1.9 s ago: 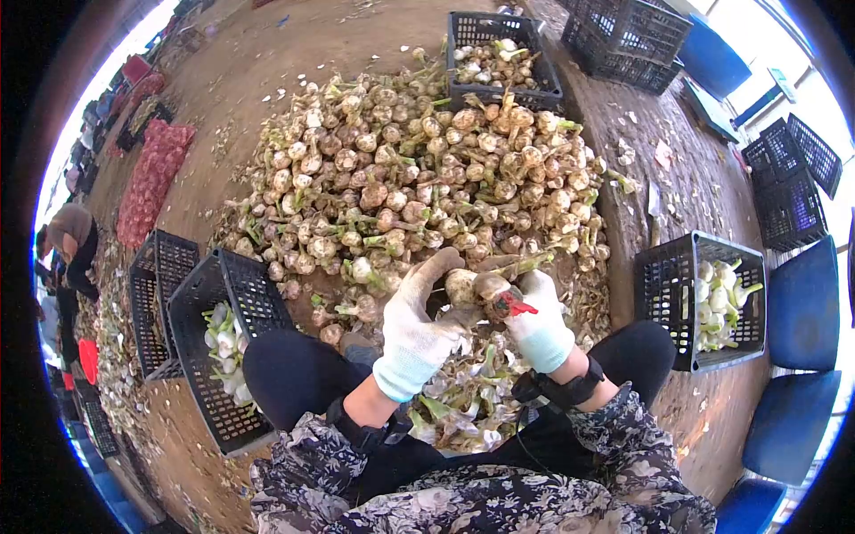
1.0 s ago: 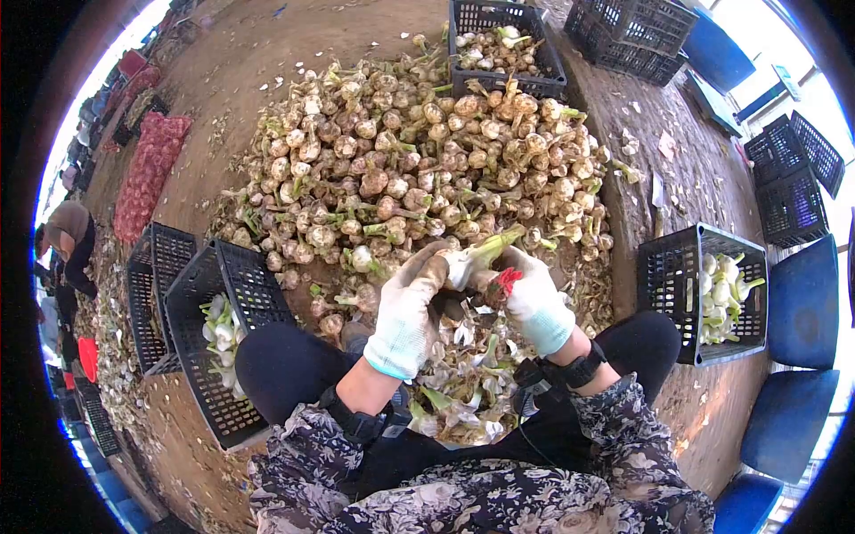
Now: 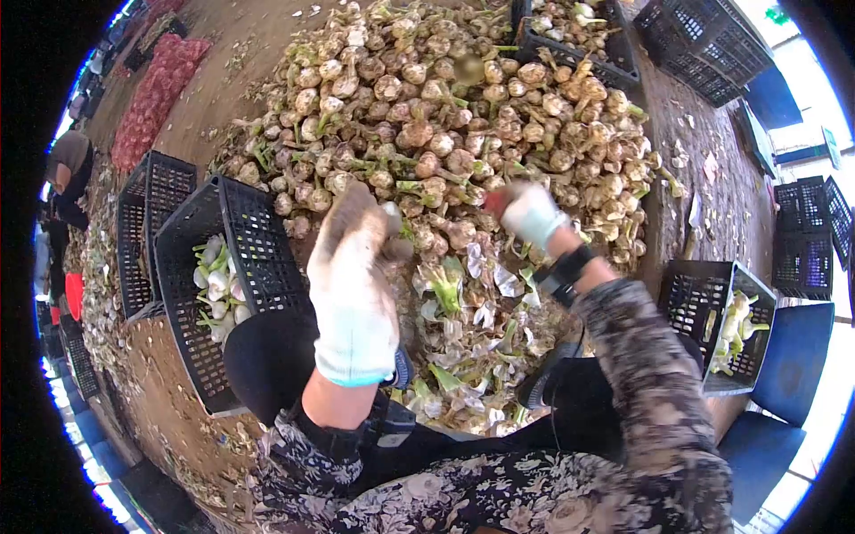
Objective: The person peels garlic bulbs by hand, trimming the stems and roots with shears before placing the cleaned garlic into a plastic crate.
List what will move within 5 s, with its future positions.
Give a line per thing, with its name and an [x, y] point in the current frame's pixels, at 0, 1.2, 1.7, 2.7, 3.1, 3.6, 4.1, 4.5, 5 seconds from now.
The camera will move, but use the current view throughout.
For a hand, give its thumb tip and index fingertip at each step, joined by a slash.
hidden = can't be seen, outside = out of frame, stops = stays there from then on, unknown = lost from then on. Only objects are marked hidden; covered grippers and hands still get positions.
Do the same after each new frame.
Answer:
small knife with red-wrapped handle: [496, 202] [602, 296] [605, 281] [555, 335] [606, 297] [586, 309] [542, 321] [562, 285] [471, 443]
large garlic bulb with green stem: hidden [564, 272] [557, 276] [551, 310] [558, 315] [544, 295] [505, 291] [497, 296] [429, 296]
left hand: [365, 212]/[367, 190] [569, 317]/[565, 232] [555, 293]/[556, 233] [559, 339]/[553, 261] [558, 344]/[564, 261] [553, 327]/[547, 260] [496, 264]/[480, 231] [485, 242]/[499, 222] [393, 239]/[427, 237]
right hand: [507, 196]/[501, 186] [593, 271]/[583, 251] [573, 296]/[569, 269] [560, 320]/[556, 282] [593, 291]/[570, 288] [571, 292]/[552, 282] [530, 308]/[539, 285] [550, 275]/[540, 259] [459, 438]/[433, 418]

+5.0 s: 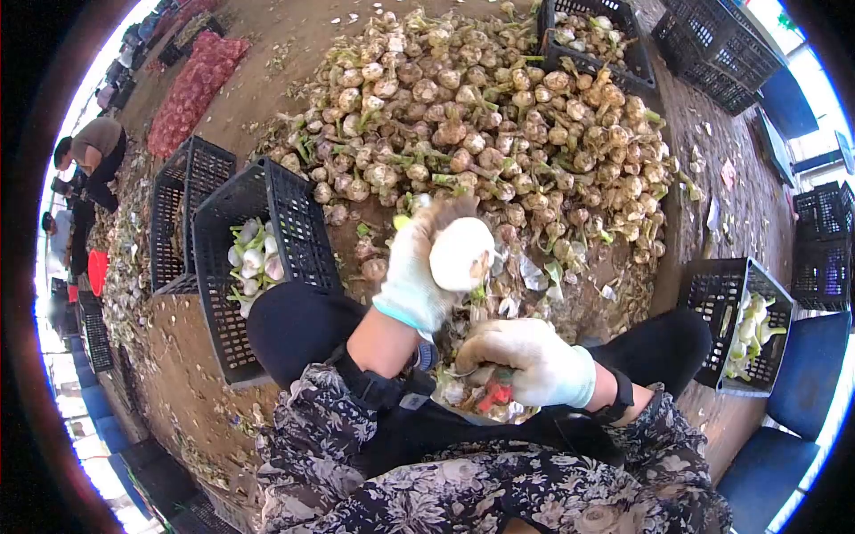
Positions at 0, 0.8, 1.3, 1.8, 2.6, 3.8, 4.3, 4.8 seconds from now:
small knife with red-wrapped handle: [494, 388] [390, 256] [530, 204] [588, 246] [605, 240] [591, 247] [629, 247] [663, 226]
garlic bulb with yellow-green stem: hidden hidden [463, 231] [536, 231] [536, 228] [539, 211] [536, 246] [558, 242]
left hand: [433, 202]/[463, 200] [482, 250]/[476, 217] [429, 212]/[460, 207] [543, 265]/[523, 192] [541, 263]/[535, 193] [545, 234]/[517, 184] [495, 204]/[535, 206] [557, 281]/[548, 211]
right hand: [482, 385]/[459, 358] [405, 249]/[405, 226] [504, 206]/[487, 191] [549, 230]/[555, 208] [566, 238]/[550, 222] [572, 237]/[570, 219] [560, 289]/[572, 265] [638, 229]/[631, 217]

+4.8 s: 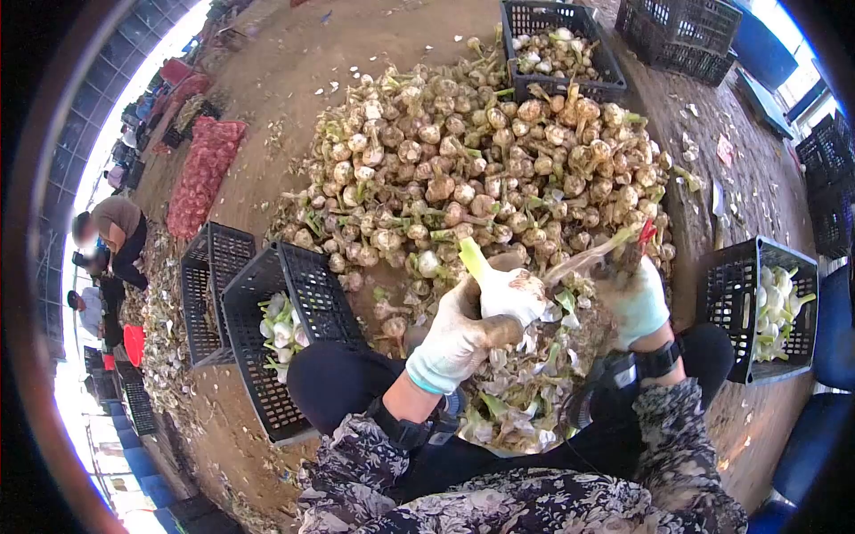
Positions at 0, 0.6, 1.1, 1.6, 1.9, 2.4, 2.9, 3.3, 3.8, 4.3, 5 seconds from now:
small knife with red-wrapped handle: [639, 244] [591, 301] [601, 294] [610, 287] [553, 299] [549, 322] [588, 270] [530, 366] [524, 269] [543, 278] [575, 292]
garlic bulb with yellow-green stem: [512, 296] [533, 318] [529, 305] [536, 306] [509, 307] [512, 305] [506, 293] [529, 320] hidden hidden hidden
left hand: [517, 331]/[510, 264] [540, 346]/[538, 284] [535, 338]/[528, 277] [536, 335]/[532, 269] [500, 288]/[499, 266] [499, 274]/[508, 263] [478, 272]/[506, 256] [498, 274]/[527, 270] [282, 289]/[298, 270] [301, 291]/[310, 275] [484, 279]/[519, 269]
right hand: [612, 254]/[605, 243] [565, 299]/[551, 291] [570, 295]/[558, 296] [574, 285]/[563, 279] [541, 306]/[541, 291] [530, 307]/[529, 300] [572, 265]/[563, 257] [532, 338]/[541, 281] [521, 273]/[514, 262] [383, 343]/[381, 334] [558, 285]/[545, 264]

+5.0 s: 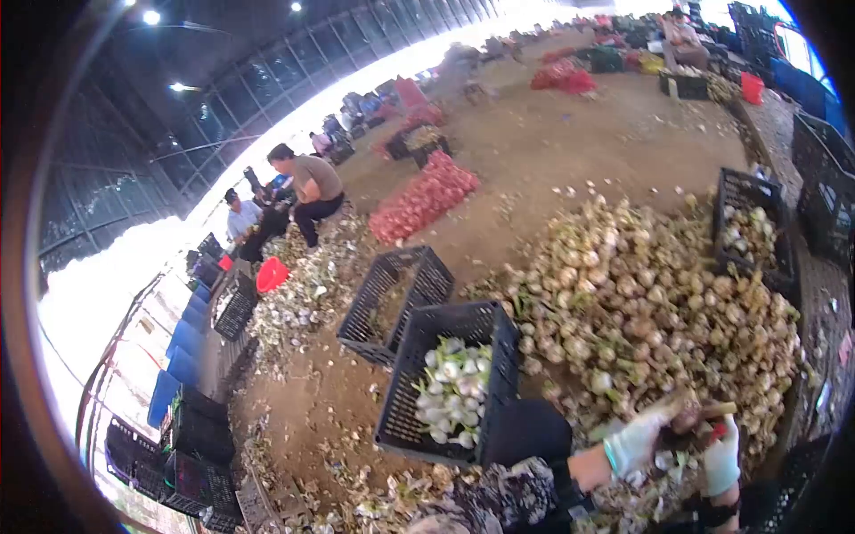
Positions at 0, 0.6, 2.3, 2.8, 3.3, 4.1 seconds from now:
small knife with red-wrapped handle: [713, 431] [736, 439] [767, 439] [724, 452] [713, 456] [720, 447]
pinkish garlic bulb with stem: [684, 411] [722, 418] [724, 423] [699, 439] [696, 443] [693, 437]
left hand: [681, 398]/[698, 400] [722, 446]/[727, 394] [719, 414]/[719, 404] [697, 467]/[708, 413] [697, 460]/[706, 422] [695, 457]/[707, 420]
right hand: [706, 423]/[705, 406] [737, 420]/[732, 411] [756, 441]/[735, 428] [720, 436]/[727, 422] [711, 451]/[715, 441] [705, 444]/[699, 443]

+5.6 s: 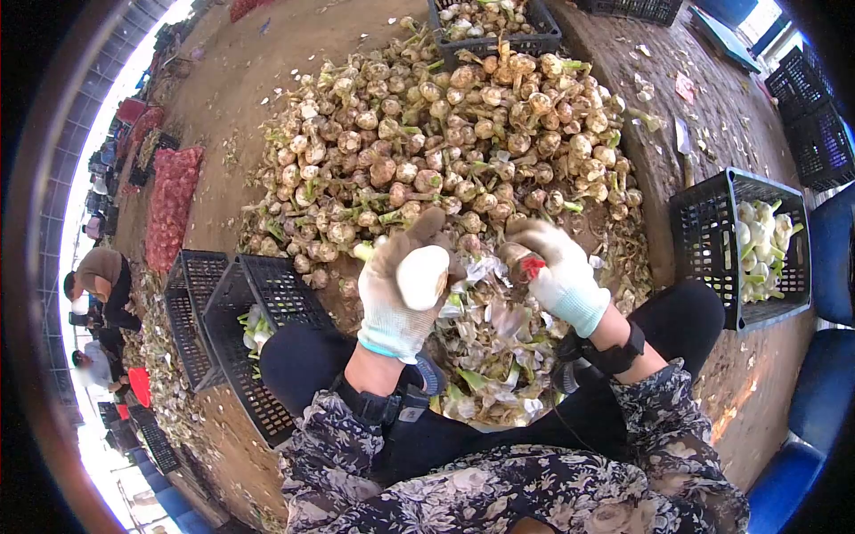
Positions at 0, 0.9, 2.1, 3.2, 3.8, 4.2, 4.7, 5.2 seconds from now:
small knife with red-wrapped handle: [528, 266] [576, 204] [529, 260] [520, 259] [483, 280] [521, 279] [560, 257] [608, 185]
small purple-tinged garlic bulb: hidden hidden [477, 249] [462, 247] [458, 258] [477, 258] [481, 289] [465, 270]
left hand: [398, 229]/[438, 213] [322, 244]/[327, 226] [483, 279]/[467, 218] [465, 257]/[456, 226] [455, 261]/[455, 237] [473, 257]/[475, 231] [472, 290]/[492, 253] [475, 292]/[476, 242]
right hand: [508, 255]/[508, 235] [551, 211]/[534, 199] [504, 227]/[504, 215] [492, 254]/[489, 240] [489, 268]/[484, 236] [496, 269]/[500, 249] [515, 266]/[507, 256] [567, 186]/[559, 184]

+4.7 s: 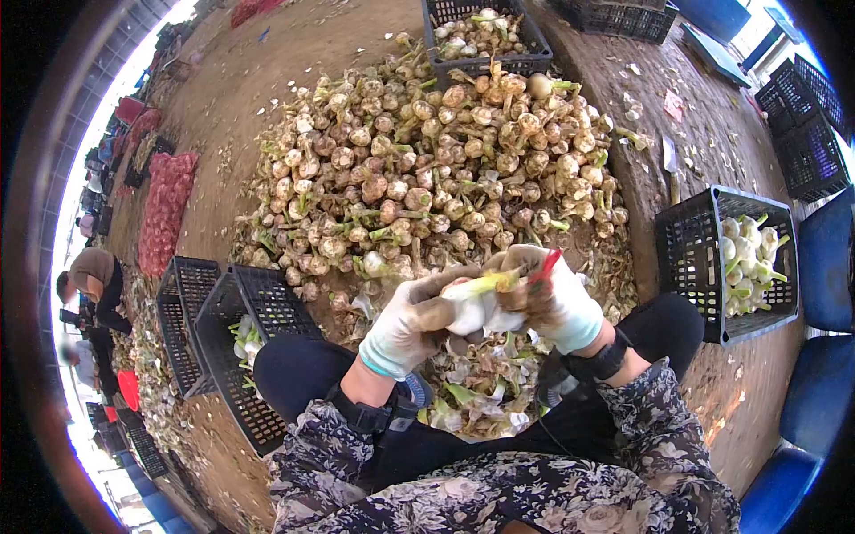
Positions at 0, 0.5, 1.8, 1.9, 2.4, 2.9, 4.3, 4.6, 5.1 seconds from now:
small knife with red-wrapped handle: [540, 278] [588, 209] [471, 325] [497, 256] [443, 296] [464, 324] [503, 268] [491, 275] [500, 258]
small purple-tinged garlic bulb: [465, 307] [450, 289] [426, 292] [424, 286] [398, 295] [390, 298] hidden hidden hidden
brown garlic bulb with stem: hidden hidden hidden hidden hidden hidden [411, 285] [436, 276] [451, 272]
left hand: [456, 308]/[476, 273] [459, 310]/[462, 262] [420, 279]/[436, 256] [403, 274]/[421, 253] [349, 252]/[392, 266] [342, 252]/[388, 265] [397, 282]/[413, 248] [471, 303]/[422, 241] [467, 303]/[428, 232]
right hand: [497, 286]/[490, 276] [549, 210]/[541, 207] [454, 312]/[450, 305] [471, 275]/[467, 273] [411, 306]/[420, 301] [451, 316]/[449, 275] [458, 254]/[455, 217] [466, 267]/[459, 256] [471, 258]/[466, 243]

